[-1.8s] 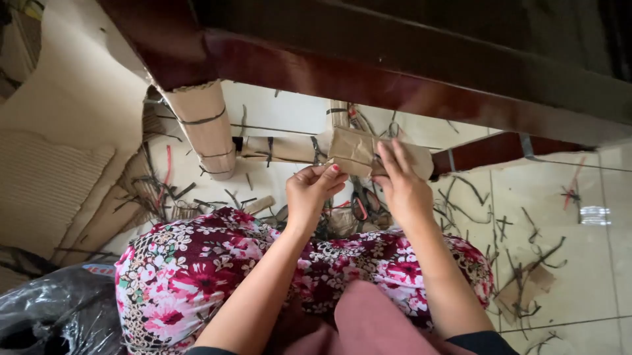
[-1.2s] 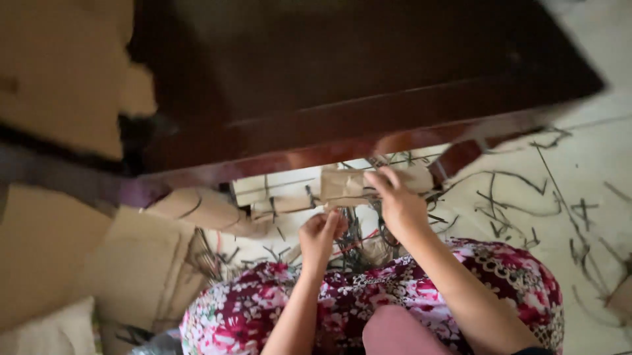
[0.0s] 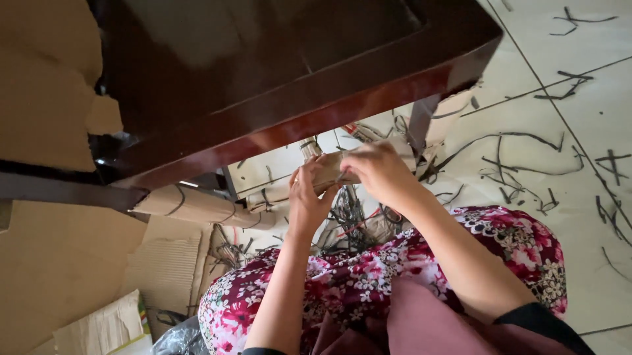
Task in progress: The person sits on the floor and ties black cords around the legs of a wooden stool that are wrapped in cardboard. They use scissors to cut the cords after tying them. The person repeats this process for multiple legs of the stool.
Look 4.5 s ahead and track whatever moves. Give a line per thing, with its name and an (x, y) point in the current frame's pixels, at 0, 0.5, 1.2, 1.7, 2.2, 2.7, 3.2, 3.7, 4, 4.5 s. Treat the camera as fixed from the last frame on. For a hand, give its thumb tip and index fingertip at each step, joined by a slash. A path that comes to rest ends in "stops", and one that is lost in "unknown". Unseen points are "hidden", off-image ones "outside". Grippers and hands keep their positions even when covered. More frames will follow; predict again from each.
brown cardboard wrapping piece: (331, 170) (325, 172) (323, 173) (320, 178) (321, 177) (324, 182) (327, 182) (325, 183) (323, 177) (319, 173)
short black cord: hidden hidden hidden hidden hidden (338, 216) (338, 225) (338, 221) (334, 196) (334, 177)
left hand: (339, 186)/(322, 170) (341, 182)/(328, 178) (339, 221)/(336, 215) (334, 205)/(334, 193) (344, 195)/(346, 195) (355, 213)/(351, 217) (344, 229)/(342, 231) (341, 226)/(341, 229) (327, 200)/(331, 202) (333, 190)/(324, 183)
right hand: (350, 167)/(343, 170) (333, 161)/(330, 162) (324, 189)/(317, 153) (327, 185)/(318, 140) (327, 184)/(318, 139) (335, 201)/(315, 166) (342, 197)/(344, 192) (343, 189)/(341, 191) (344, 186)/(337, 186) (335, 194)/(331, 193)

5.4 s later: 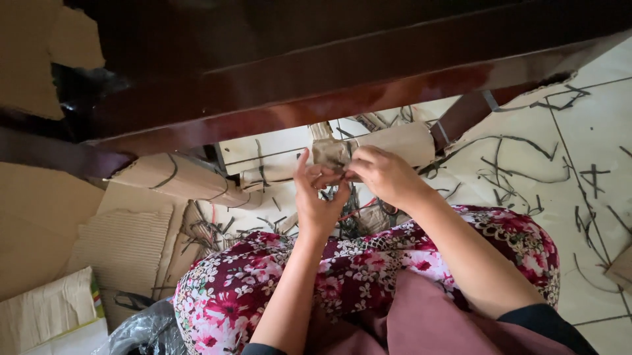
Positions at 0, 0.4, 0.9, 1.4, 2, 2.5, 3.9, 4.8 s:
left hand: (344, 182)/(304, 149) (359, 181)/(342, 175) (344, 175)/(338, 174) (349, 176)/(341, 174) (339, 177)/(335, 176) (352, 175)/(348, 177) (335, 188)/(344, 178) (345, 162)/(343, 157)
right hand: (355, 170)/(354, 169) (351, 172)/(354, 172) (349, 170)/(348, 171) (351, 174)/(351, 175) (357, 172)/(352, 172) (353, 171)/(351, 169) (343, 143)/(348, 141) (353, 153)/(349, 159)

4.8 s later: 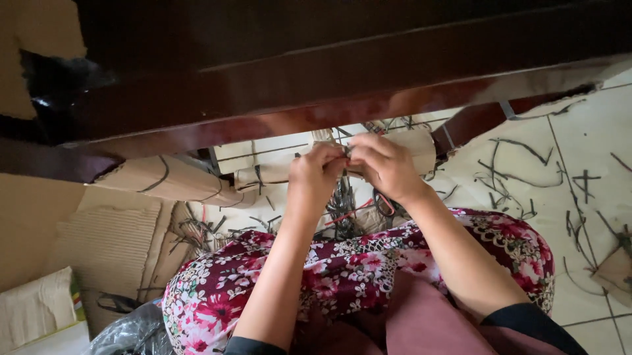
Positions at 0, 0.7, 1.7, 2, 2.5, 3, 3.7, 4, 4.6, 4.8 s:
black-handled scissors: (380, 199) (380, 199) (380, 199) (380, 199) (380, 199) (380, 198) (379, 197) (368, 199) stops
left hand: (345, 161)/(343, 156) (333, 159)/(332, 146) (343, 160)/(344, 158) (343, 160)/(344, 161) (342, 177)/(343, 177) (347, 177)/(350, 170) (336, 173)/(347, 168) stops
right hand: (354, 152)/(350, 158) (345, 155)/(343, 157) (348, 156)/(348, 159) (349, 157)/(349, 160) (347, 135)/(346, 134) (346, 187)/(345, 180) (386, 200)/(391, 198) (383, 200)/(383, 201) (377, 196)/(383, 198) (380, 207)/(386, 198)

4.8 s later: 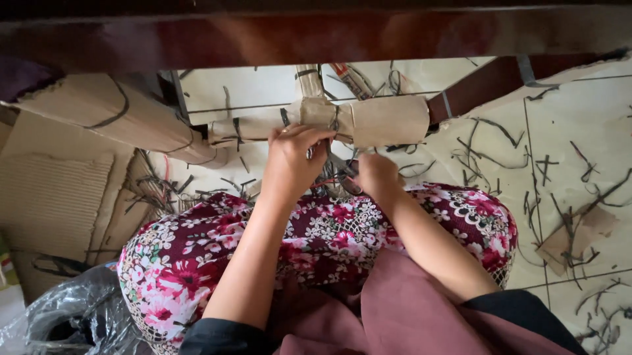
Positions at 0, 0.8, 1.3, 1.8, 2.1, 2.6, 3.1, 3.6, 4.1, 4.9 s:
black-handled scissors: (343, 170) (420, 182) (382, 183) (367, 168) (367, 169) (384, 170) (341, 188) (307, 189) stops
left hand: (322, 141)/(337, 134) (316, 141)/(319, 136) (320, 139)/(320, 139) (324, 141)/(323, 141) (323, 145)/(323, 146) (341, 191)/(345, 157) (319, 223)/(322, 218) (331, 217)/(330, 218) (354, 204)/(358, 196) (310, 227)/(313, 230)
right hand: (359, 178)/(365, 170) (438, 220)/(429, 203) (423, 210)/(406, 204) (407, 189)/(382, 192) (414, 180)/(383, 192) (435, 188)/(401, 193) (370, 208)/(372, 205) (376, 166)/(380, 170) (376, 187)/(367, 188) (386, 195)/(382, 199)

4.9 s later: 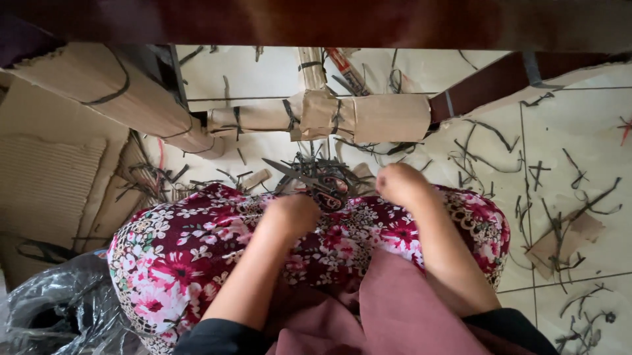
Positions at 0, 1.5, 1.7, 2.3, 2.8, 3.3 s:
black-handled scissors: (311, 182) (309, 177) (322, 172) (355, 176) (365, 169) (363, 185)
clump of black cord scraps: (319, 173) (319, 173) (319, 173) (325, 177) (336, 157) (342, 155)
left hand: (307, 221)/(308, 225) (324, 229)/(323, 231) (335, 232)/(336, 232) (342, 296)/(346, 286) (349, 313)/(354, 307) (362, 315)/(368, 307)
right hand: (384, 192)/(380, 195) (332, 200)/(342, 191) (343, 189)/(352, 176) (381, 196)/(389, 188) (393, 189)/(404, 189) (395, 196)/(410, 197)

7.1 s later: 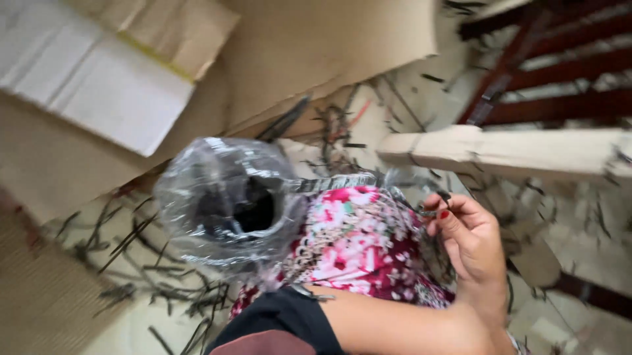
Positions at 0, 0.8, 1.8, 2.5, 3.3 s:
long black raffia strip: (365, 181) (492, 275) (516, 289) (509, 289) (514, 284)
left hand: outside (487, 288)/(504, 271) (524, 280)/(515, 281) (525, 286)/(507, 284) (499, 288)/(498, 295)
right hand: (441, 210)/(440, 211) (526, 299)/(527, 295) (530, 294)/(533, 285) (516, 289)/(512, 289) (517, 289)/(528, 278)

